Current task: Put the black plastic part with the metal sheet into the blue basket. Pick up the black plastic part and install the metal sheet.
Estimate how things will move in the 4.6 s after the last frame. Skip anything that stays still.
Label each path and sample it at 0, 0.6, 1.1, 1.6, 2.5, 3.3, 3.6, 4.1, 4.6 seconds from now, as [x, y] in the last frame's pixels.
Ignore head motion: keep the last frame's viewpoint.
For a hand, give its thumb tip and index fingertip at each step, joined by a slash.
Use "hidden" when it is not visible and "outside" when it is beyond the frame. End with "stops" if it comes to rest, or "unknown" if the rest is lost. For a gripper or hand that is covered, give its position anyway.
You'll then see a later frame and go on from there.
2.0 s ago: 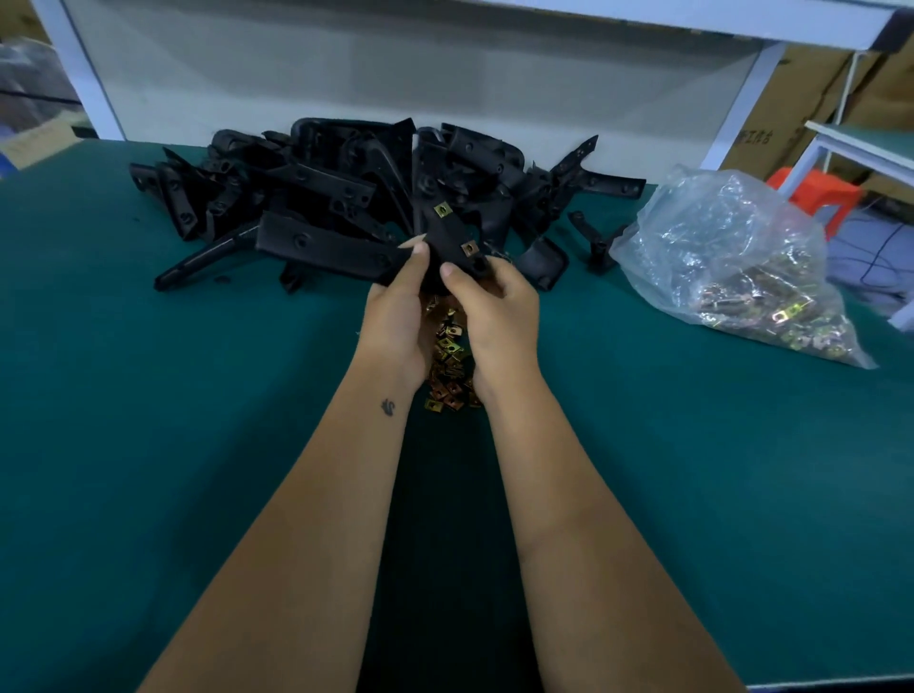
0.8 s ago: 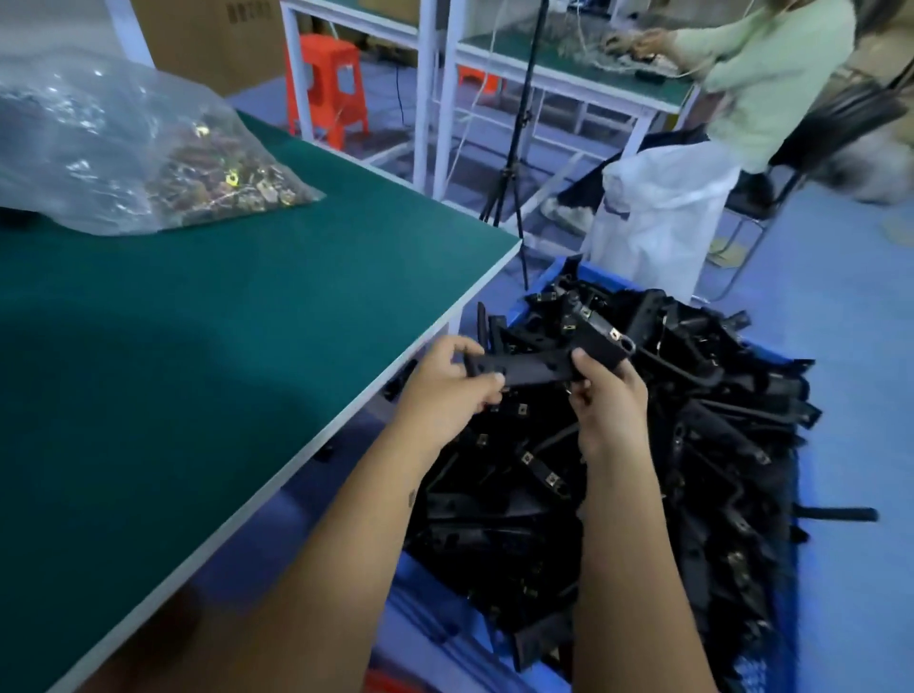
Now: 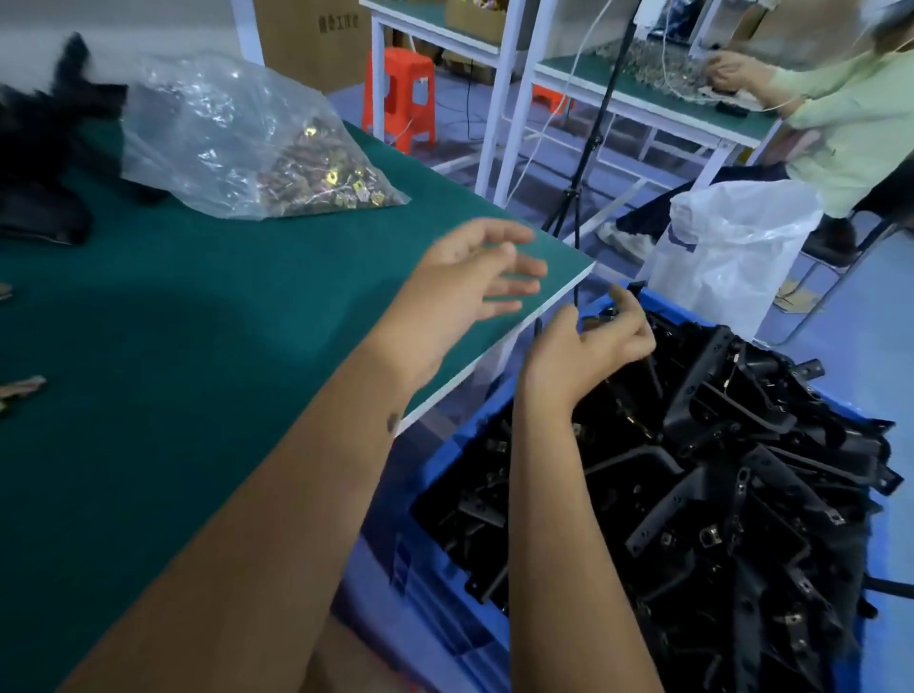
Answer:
left hand: [503, 251]/[532, 243] outside outside outside outside outside outside outside outside
right hand: [567, 316]/[602, 288] outside [37, 224]/[26, 190] outside outside outside outside outside outside

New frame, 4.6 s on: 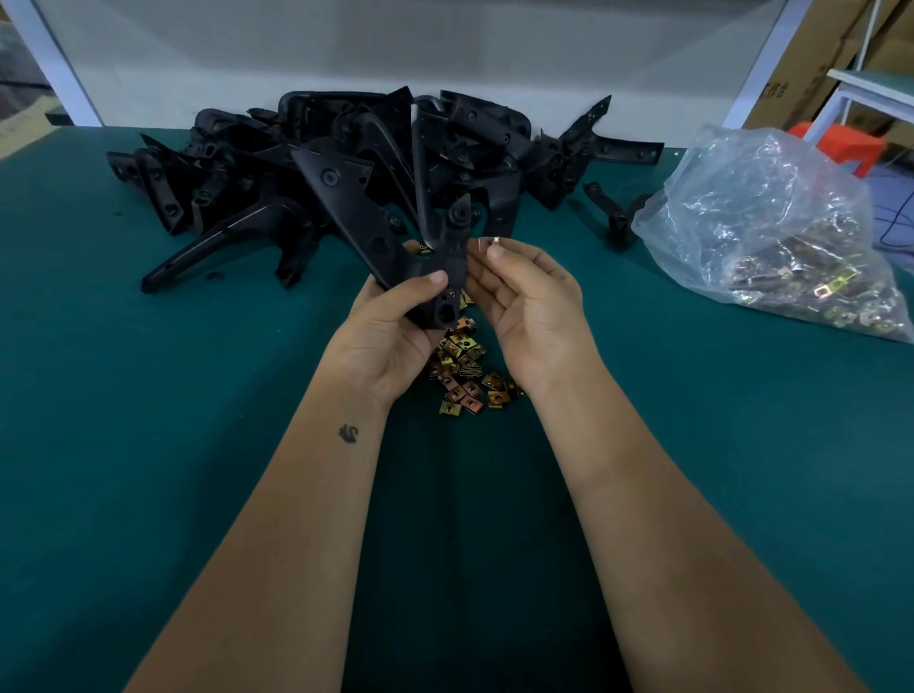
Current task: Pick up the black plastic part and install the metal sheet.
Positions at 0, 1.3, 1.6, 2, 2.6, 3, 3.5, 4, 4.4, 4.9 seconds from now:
black plastic bracket: [393, 257] [398, 259] [394, 257] [395, 253] [324, 262] [344, 259] [360, 263] [373, 257] [379, 251] [386, 250]
copper-coloured metal clip: [494, 242] hidden hidden hidden [380, 224] [406, 229] [417, 224] [437, 224] [442, 218] [453, 223]
gold metal clip: hidden hidden hidden hidden hidden [464, 324] [465, 269] [459, 273] [469, 265] [467, 266]
left hand: [445, 279]/[431, 246] [447, 266]/[441, 247] [452, 268]/[437, 245] [456, 269]/[442, 246] [372, 242]/[367, 240] [394, 249]/[385, 242] [415, 279]/[408, 247] [426, 286]/[418, 243] [437, 280]/[419, 223] [443, 283]/[424, 235]
right hand: [483, 256]/[488, 247] [470, 262]/[459, 252] [467, 263]/[464, 261] [453, 262]/[451, 265] [476, 319]/[470, 327] [458, 328]/[467, 323] [469, 279]/[465, 259] [460, 284]/[455, 264] [470, 269]/[467, 254] [458, 275]/[461, 266]

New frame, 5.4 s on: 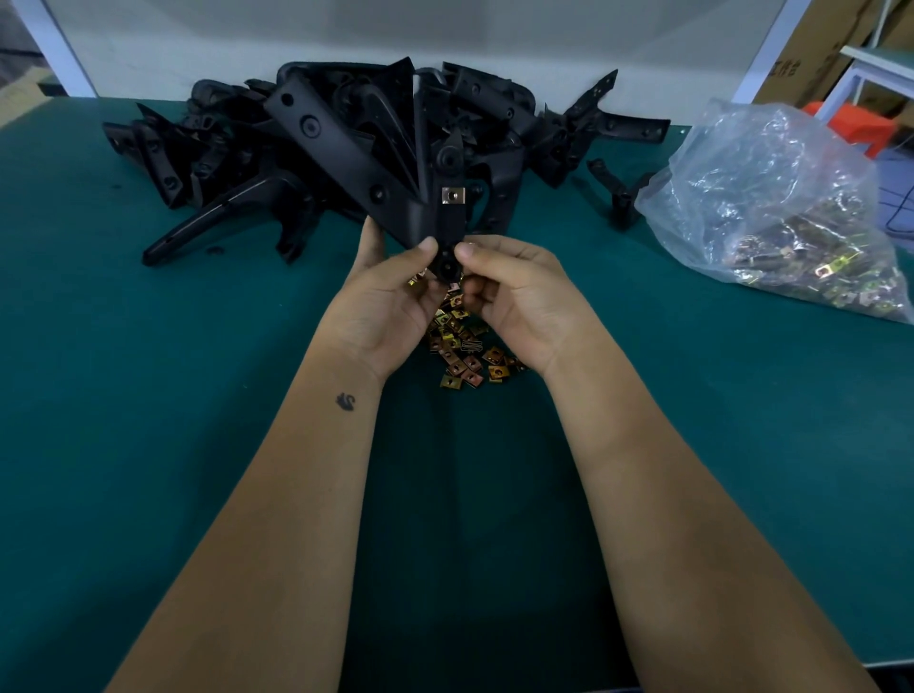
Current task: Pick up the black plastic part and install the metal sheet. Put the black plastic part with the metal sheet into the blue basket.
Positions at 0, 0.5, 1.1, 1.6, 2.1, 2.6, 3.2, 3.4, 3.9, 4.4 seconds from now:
black plastic bracket: [393, 207] [392, 210] [389, 215] [385, 226] [383, 225] [410, 240] [726, 314] outside outside outside
copper-coloured metal clip: [453, 196] [454, 193] [449, 186] [443, 183] [457, 187] [444, 164] [801, 234] outside outside hidden
gold metal clip: [473, 242] [476, 243] [470, 235] [467, 233] [472, 238] [480, 203] [858, 269] outside outside hidden
left hand: [441, 243]/[419, 189] [450, 246]/[428, 197] [440, 236]/[433, 214] [433, 244]/[437, 235] [405, 220]/[422, 224] [405, 229]/[407, 239] [650, 287]/[634, 266] [891, 378]/[912, 366] outside outside
right hand: [451, 255]/[456, 250] [453, 249]/[455, 250] [449, 241]/[444, 241] [438, 238]/[469, 266] [449, 237]/[474, 283] [461, 242]/[470, 249] [773, 303]/[782, 310] outside outside outside

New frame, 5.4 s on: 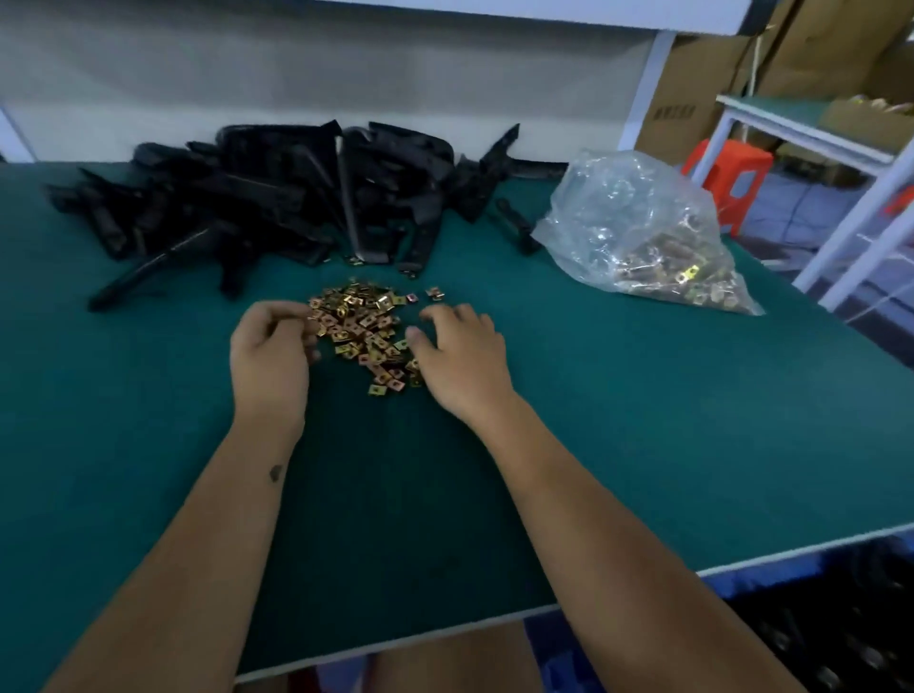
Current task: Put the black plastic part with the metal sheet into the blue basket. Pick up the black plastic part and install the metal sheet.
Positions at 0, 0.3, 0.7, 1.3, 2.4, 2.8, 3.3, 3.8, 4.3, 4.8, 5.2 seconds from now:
black plastic bracket: [424, 221] [424, 221] [408, 226] [391, 266] [257, 268] [301, 270] [313, 268] [319, 269] [324, 264] stops
copper-coloured metal clip: hidden hidden hidden hidden [426, 297] [403, 263] [382, 261] [376, 266] hidden hidden hidden
left hand: [293, 329]/[311, 321] [323, 307]/[345, 304] [328, 308]/[352, 304] [276, 246]/[306, 254] [310, 281]/[296, 263] [335, 283]/[326, 285] [348, 273]/[341, 267] [356, 277]/[343, 268] [368, 279]/[346, 261] [371, 278]/[345, 252] [374, 282]/[349, 253]
right hand: [410, 322]/[420, 311] [417, 284]/[423, 265] [413, 269]/[420, 267] [465, 264]/[477, 240] [418, 296]/[416, 295] [400, 272]/[400, 260] [382, 273]/[384, 260] [379, 273]/[376, 261] [381, 273]/[393, 237] [383, 271]/[395, 229] [379, 274]/[391, 229]

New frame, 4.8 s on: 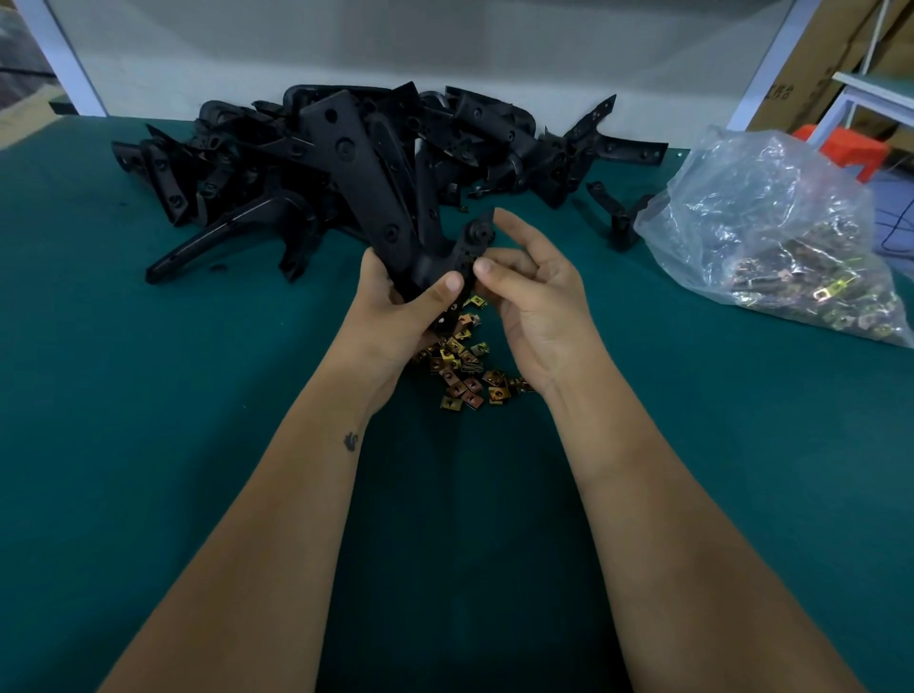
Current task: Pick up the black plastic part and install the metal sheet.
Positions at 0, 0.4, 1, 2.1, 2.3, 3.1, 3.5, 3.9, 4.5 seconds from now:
black plastic bracket: [403, 247] [404, 248] [377, 248] [366, 255] [364, 254] [370, 248] [373, 246] [381, 242] [388, 243]
copper-coloured metal clip: hidden hidden [440, 239] [422, 234] [417, 229] [429, 232] [431, 228] [440, 219] [450, 229]
copper-gold metal clip: hidden hidden hidden [489, 301] [475, 274] [444, 278] [443, 278] [455, 267] hidden
left hand: [458, 272]/[428, 239] [461, 277]/[432, 239] [428, 258]/[412, 242] [414, 263]/[398, 263] [413, 266]/[395, 261] [419, 280]/[412, 249] [423, 275]/[419, 242] [432, 268]/[424, 233] [437, 279]/[428, 239]
right hand: [471, 264]/[490, 214] [467, 268]/[485, 214] [488, 256]/[489, 223] [490, 303]/[486, 294] [472, 280]/[464, 262] [445, 284]/[442, 269] [443, 284]/[443, 269] [453, 273]/[457, 252] [452, 287]/[463, 260]

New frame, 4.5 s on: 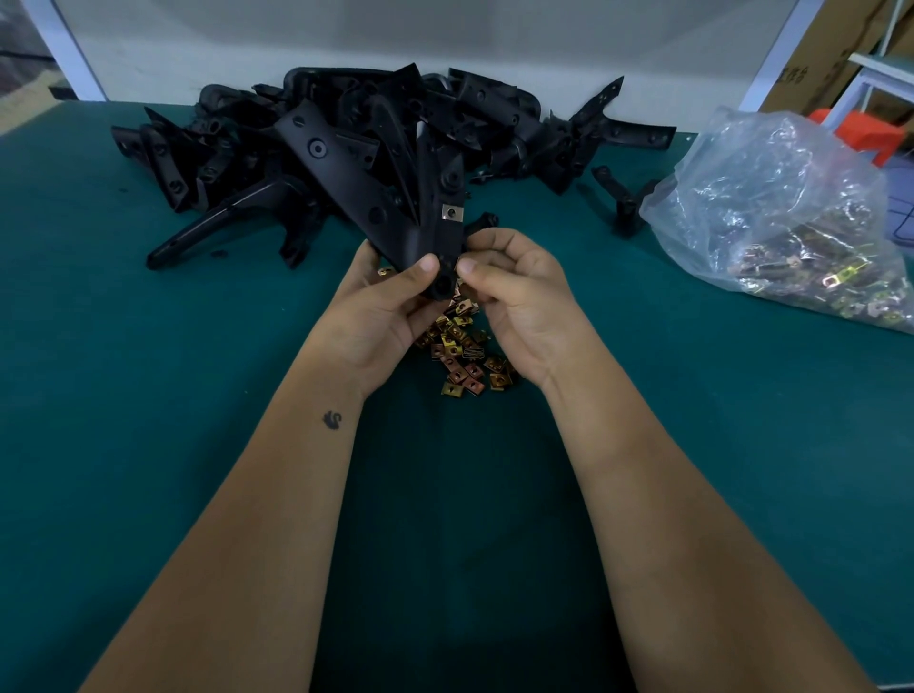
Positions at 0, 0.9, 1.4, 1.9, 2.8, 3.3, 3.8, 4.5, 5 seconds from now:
black plastic bracket: [388, 227] [396, 229] [404, 235] [401, 228] [383, 229] [378, 233] [390, 231] [570, 248] outside
copper-coloured metal clip: [451, 213] [456, 209] [464, 220] [467, 209] [442, 197] [436, 195] [453, 196] [654, 202] outside
copper-gold metal clip: hidden hidden hidden hidden [456, 249] [453, 248] [469, 247] [665, 262] outside
left hand: [438, 264]/[429, 223] [442, 261]/[437, 226] [445, 269]/[443, 231] [451, 256]/[445, 222] [435, 256]/[432, 221] [431, 257]/[430, 229] [441, 258]/[448, 232] [568, 270]/[575, 268] outside
right hand: [453, 272]/[464, 245] [458, 265]/[475, 233] [457, 279]/[459, 241] [459, 262]/[475, 233] [433, 245]/[461, 285] [430, 243]/[452, 278] [447, 243]/[456, 273] [586, 276]/[595, 257] outside

